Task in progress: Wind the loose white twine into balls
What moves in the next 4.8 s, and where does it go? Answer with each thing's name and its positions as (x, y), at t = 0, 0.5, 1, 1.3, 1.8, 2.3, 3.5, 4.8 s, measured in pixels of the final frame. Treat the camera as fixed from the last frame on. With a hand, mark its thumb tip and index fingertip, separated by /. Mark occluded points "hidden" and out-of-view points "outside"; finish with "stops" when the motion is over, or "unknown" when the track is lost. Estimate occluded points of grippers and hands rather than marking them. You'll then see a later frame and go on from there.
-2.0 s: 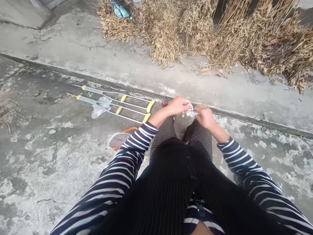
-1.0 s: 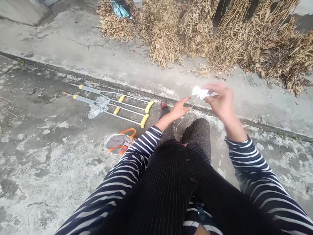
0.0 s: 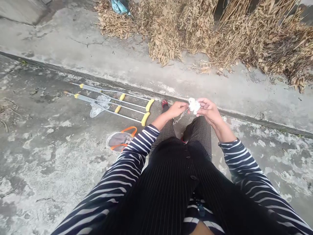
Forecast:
white twine ball with loose strand: (194, 106) (198, 97) (211, 86) (195, 101) (196, 102) (252, 56) (213, 88) (189, 113)
left hand: (190, 106)/(189, 112) (192, 111)/(192, 106) (189, 111)/(189, 115) (188, 111)/(188, 117) (191, 106)/(189, 111) (186, 108)/(185, 112) (192, 106)/(191, 108) (186, 108)/(184, 111)
right hand: (194, 111)/(195, 103) (197, 103)/(199, 94) (207, 92)/(210, 84) (201, 105)/(197, 99) (195, 108)/(198, 101) (237, 67)/(248, 54) (212, 94)/(214, 84) (194, 117)/(189, 111)

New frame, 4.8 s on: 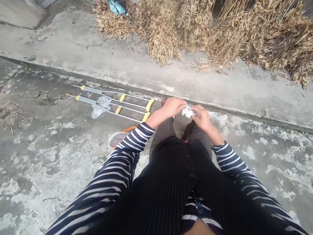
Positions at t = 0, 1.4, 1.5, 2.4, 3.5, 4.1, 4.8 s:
white twine ball with loose strand: (188, 112) (202, 100) (198, 102) (194, 112) (201, 111) (215, 91) (207, 99)
left hand: (185, 107)/(183, 111) (190, 118)/(187, 123) (190, 118)/(187, 122) (190, 108)/(190, 110) (193, 110)/(191, 114) (197, 111)/(195, 116) (198, 110)/(194, 116)
right hand: (194, 116)/(189, 111) (201, 104)/(205, 99) (201, 107)/(201, 101) (192, 115)/(193, 108) (200, 114)/(199, 108) (216, 92)/(219, 88) (208, 100)/(212, 95)

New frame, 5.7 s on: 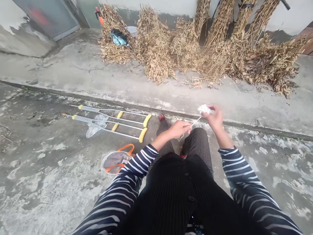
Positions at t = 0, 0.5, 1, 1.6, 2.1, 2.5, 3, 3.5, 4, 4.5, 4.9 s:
white twine ball with loose strand: (204, 110) (196, 117) (191, 122) (201, 112) (192, 121) (202, 110) (188, 124) (192, 122) (193, 124) (195, 118) (195, 120)
left hand: (191, 127)/(189, 134) (188, 118)/(188, 123) (186, 122)/(183, 128) (185, 134)/(182, 140) (183, 120)/(183, 125) unknown
right hand: (201, 114)/(205, 109) (200, 121)/(198, 110) (188, 126)/(190, 120) (197, 117)/(204, 112) (193, 127)/(194, 118) (199, 115)/(202, 109) (189, 129)/(189, 121) (193, 125)/(190, 119) (194, 129)/(192, 121) (194, 122)/(196, 116) (195, 125)/(196, 118)

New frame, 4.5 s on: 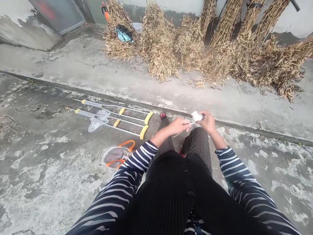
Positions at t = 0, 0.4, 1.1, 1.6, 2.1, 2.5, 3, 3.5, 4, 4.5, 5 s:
white twine ball with loose strand: (197, 116) (197, 119) (194, 123) (213, 99) (196, 119) (194, 122) (190, 121) (190, 124) (191, 125) (200, 113) (189, 129)
left hand: (190, 126)/(188, 131) (189, 120)/(188, 125) (194, 115)/(193, 119) (196, 113)/(195, 118) (191, 116)/(187, 121) (193, 113)/(193, 116) (184, 119)/(190, 120) (183, 121)/(188, 119) (189, 115)/(191, 116) (192, 134)/(188, 139) (188, 116)/(188, 120)
right hand: (196, 121)/(197, 115) (196, 123)/(197, 117) (194, 129)/(193, 120) (209, 104)/(214, 96) (198, 124)/(196, 116) (196, 127)/(197, 118) (193, 126)/(194, 116) (192, 131)/(192, 119) (192, 132)/(195, 120) (199, 117)/(203, 111) (192, 135)/(189, 124)

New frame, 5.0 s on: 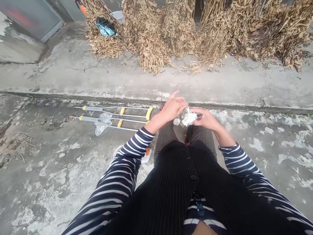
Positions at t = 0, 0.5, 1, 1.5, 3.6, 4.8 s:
white twine ball with loose strand: (189, 117) (195, 103) (191, 131) (193, 117) (197, 111) (197, 115)
left hand: (186, 105)/(186, 109) (190, 119)/(189, 125) (187, 120)/(188, 123) (190, 130)/(187, 135) (193, 126)/(193, 131) (188, 128)/(185, 131)
right hand: (192, 123)/(188, 113) (195, 108)/(198, 100) (195, 132)/(190, 126) unknown

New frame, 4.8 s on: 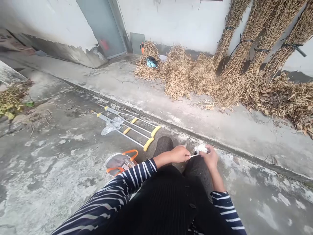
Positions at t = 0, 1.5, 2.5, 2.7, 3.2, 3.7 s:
white twine ball with loose strand: (202, 149) (196, 146) (196, 145) (199, 146) (208, 136) (199, 148)
left hand: (189, 159)/(185, 162) (192, 143)/(189, 147) unknown
right hand: (201, 150)/(205, 148) (194, 149)/(197, 142) (198, 149)/(199, 140) (200, 152)/(201, 142) (206, 141)/(213, 135) (201, 154)/(202, 143)

